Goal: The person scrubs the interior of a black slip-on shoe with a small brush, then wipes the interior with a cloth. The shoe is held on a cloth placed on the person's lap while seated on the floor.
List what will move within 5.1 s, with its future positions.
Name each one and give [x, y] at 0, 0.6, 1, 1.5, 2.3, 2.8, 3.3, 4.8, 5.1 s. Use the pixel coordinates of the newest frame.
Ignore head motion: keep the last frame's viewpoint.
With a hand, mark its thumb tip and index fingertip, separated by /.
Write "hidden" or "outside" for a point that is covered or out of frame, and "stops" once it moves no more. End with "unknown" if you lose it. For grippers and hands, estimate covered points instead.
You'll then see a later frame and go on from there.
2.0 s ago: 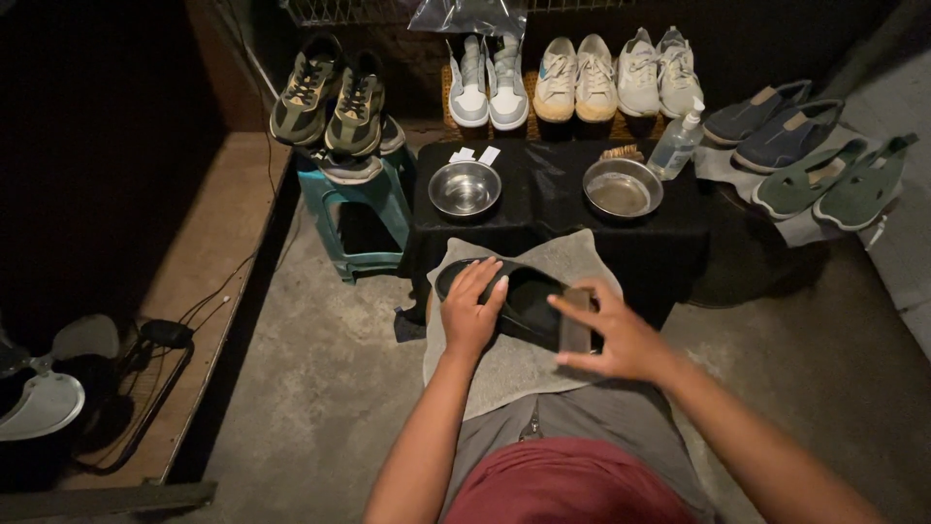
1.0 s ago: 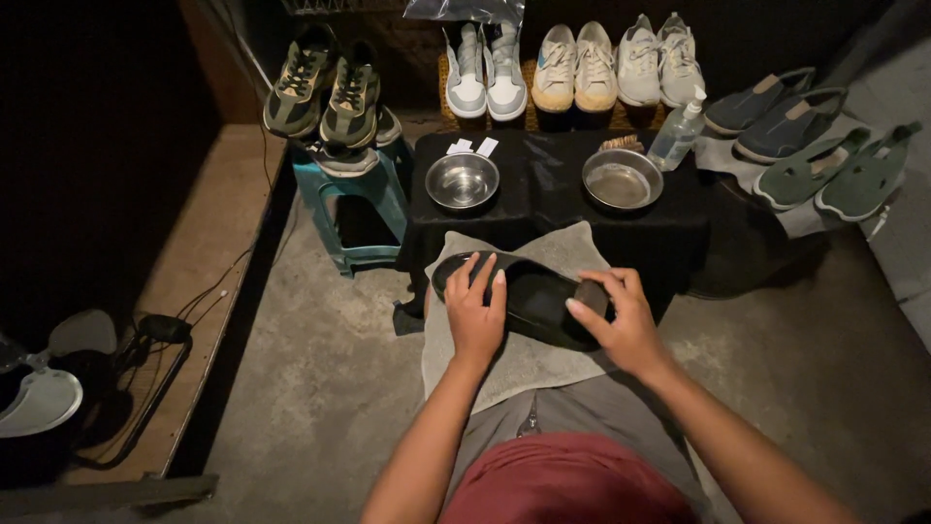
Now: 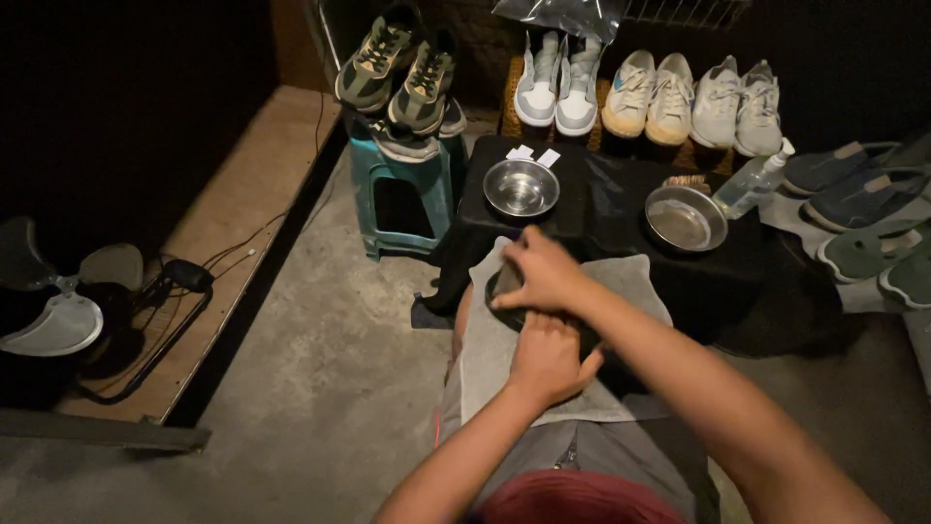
small dark wooden brush: [509, 277] [517, 261] [499, 276] [526, 266] [508, 282] [631, 268] [639, 333] [599, 325] [563, 299]
left hand: [602, 351]/[569, 337] [629, 382]/[574, 301] [621, 384]/[580, 322] [628, 391]/[578, 310] [623, 383]/[576, 332] [594, 343]/[563, 281] [546, 291]/[551, 271] [544, 293]/[543, 276] [544, 296]/[537, 277]
right hand: [496, 309]/[504, 260] [502, 279]/[525, 240] [482, 299]/[503, 254] [510, 289]/[532, 254] [497, 316]/[501, 273] [649, 276]/[626, 242] [645, 368]/[635, 320] [603, 342]/[589, 323] [547, 302]/[551, 299]

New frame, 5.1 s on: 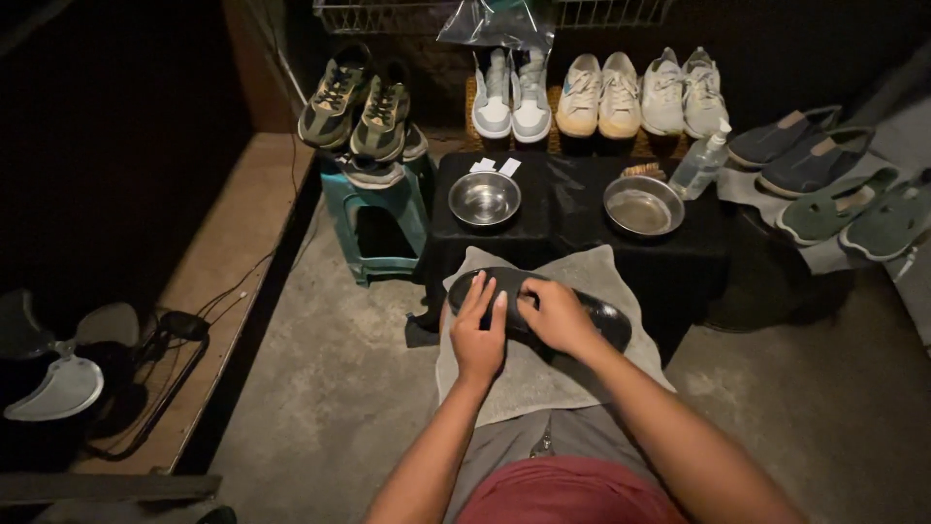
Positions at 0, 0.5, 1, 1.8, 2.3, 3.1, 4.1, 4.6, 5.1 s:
black slip-on shoe: [535, 310] [536, 310] [547, 314] [528, 285] [528, 282] [539, 286] [551, 297] [535, 311] [509, 310]
small dark wooden brush: [527, 298] [593, 318] [620, 288] [545, 190] [532, 190] stops
light gray cloth: [535, 361] [535, 361] [535, 361] [535, 361] [535, 361] [535, 361] [553, 289] [577, 319] [578, 365]
left hand: [504, 297]/[495, 280] [504, 292]/[492, 275] [518, 278]/[502, 251] [488, 235]/[455, 215] [502, 236]/[474, 220] [514, 259]/[512, 245] [465, 229]/[516, 252] [461, 225]/[511, 256] [503, 222]/[511, 238]
right hand: [512, 302]/[516, 299] [603, 341]/[599, 319] [639, 301]/[631, 274] [531, 201]/[547, 173] [530, 198]/[539, 181] [573, 263]/[590, 233] [601, 273]/[607, 289] [651, 278]/[634, 278] [653, 349]/[650, 334]

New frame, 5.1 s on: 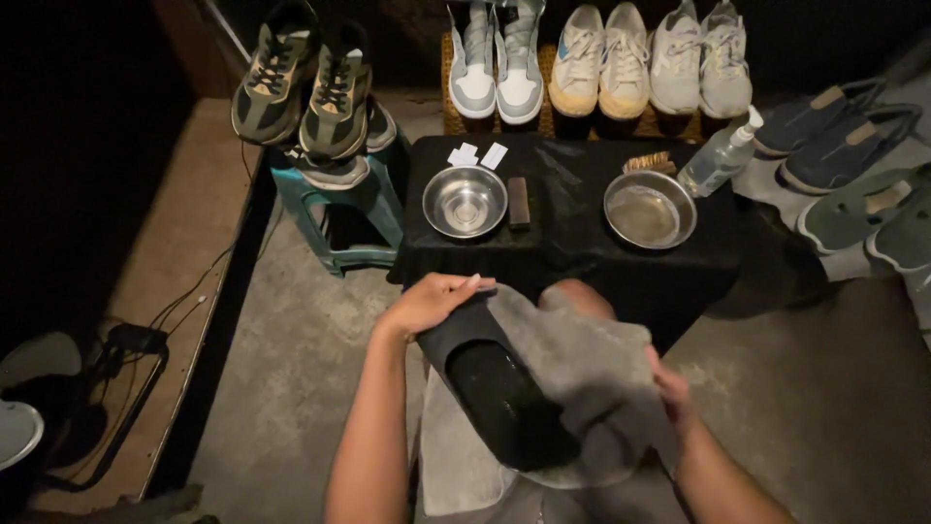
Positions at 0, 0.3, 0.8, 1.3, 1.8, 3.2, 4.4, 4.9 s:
black slip-on shoe: [492, 381] [480, 365] [449, 358] [452, 370] [416, 361] [408, 374] [415, 373] [428, 368]
light gray cloth: [570, 386] [557, 381] [486, 377] [488, 402] [456, 403] [448, 411] [454, 410] [469, 404]
left hand: [484, 274]/[494, 284] [496, 275]/[486, 264] [481, 299]/[479, 302] [479, 318]/[475, 302] [446, 311]/[446, 301] [412, 315]/[412, 307] [429, 308]/[429, 302] [429, 307]/[430, 301]
right hand: [651, 370]/[647, 351] [564, 395]/[557, 368] [467, 376]/[448, 358] [490, 442]/[463, 412] [382, 414]/[417, 376] [396, 397]/[403, 388] [406, 440]/[407, 399] [487, 447]/[451, 411]

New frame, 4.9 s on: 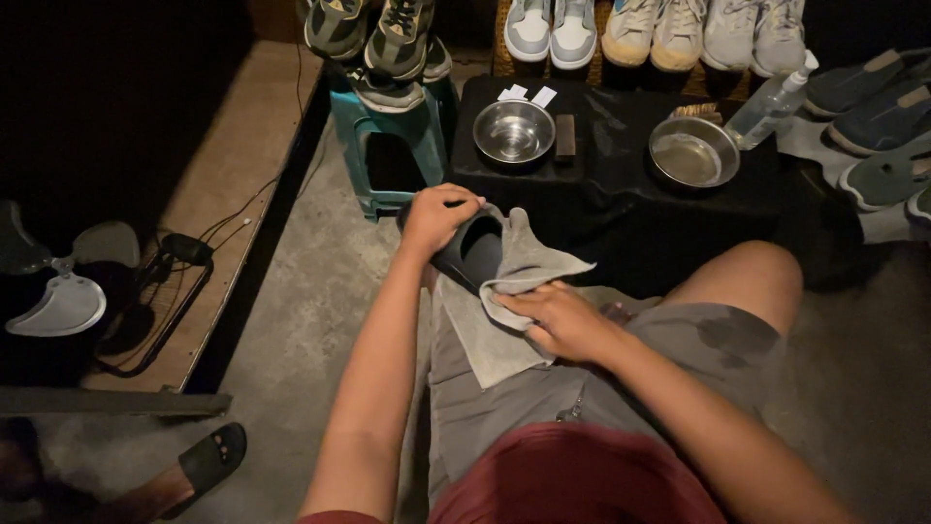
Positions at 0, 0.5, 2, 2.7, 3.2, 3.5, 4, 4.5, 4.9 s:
black slip-on shoe: [474, 262] [490, 262] [451, 263] [461, 269] [462, 263] [449, 258] [453, 264] [463, 269] [458, 264]
light gray cloth: [509, 298] [534, 310] [489, 302] [508, 291] [514, 287] [505, 298] [504, 308] [516, 299] [510, 308]
left hand: [481, 203]/[482, 199] [484, 204]/[483, 201] [471, 202]/[472, 202] [487, 207]/[487, 212] [504, 201]/[502, 210] [487, 200]/[489, 199] [483, 197]/[484, 205] [491, 203]/[489, 218] [489, 205]/[487, 209]
right hand: [525, 331]/[494, 297] [588, 318]/[550, 306] [401, 297]/[446, 257] [471, 327]/[463, 280] [474, 331]/[472, 257] [441, 316]/[465, 255] [428, 307]/[447, 202] [468, 337]/[467, 236] [466, 301]/[460, 223]

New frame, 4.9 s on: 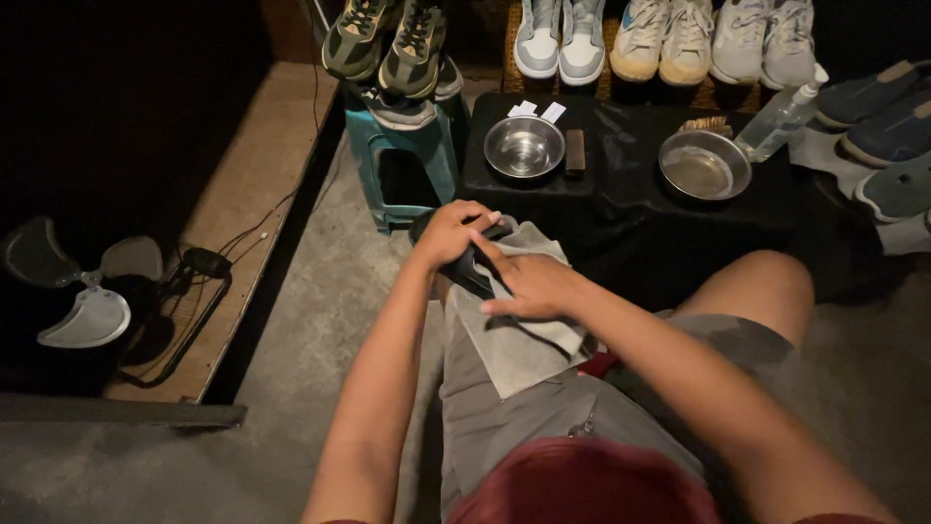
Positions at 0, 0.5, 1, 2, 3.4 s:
right hand: [481, 310]/[474, 234] [453, 267]/[460, 214] [474, 331]/[470, 247] [507, 293]/[495, 237] [470, 311]/[483, 234]

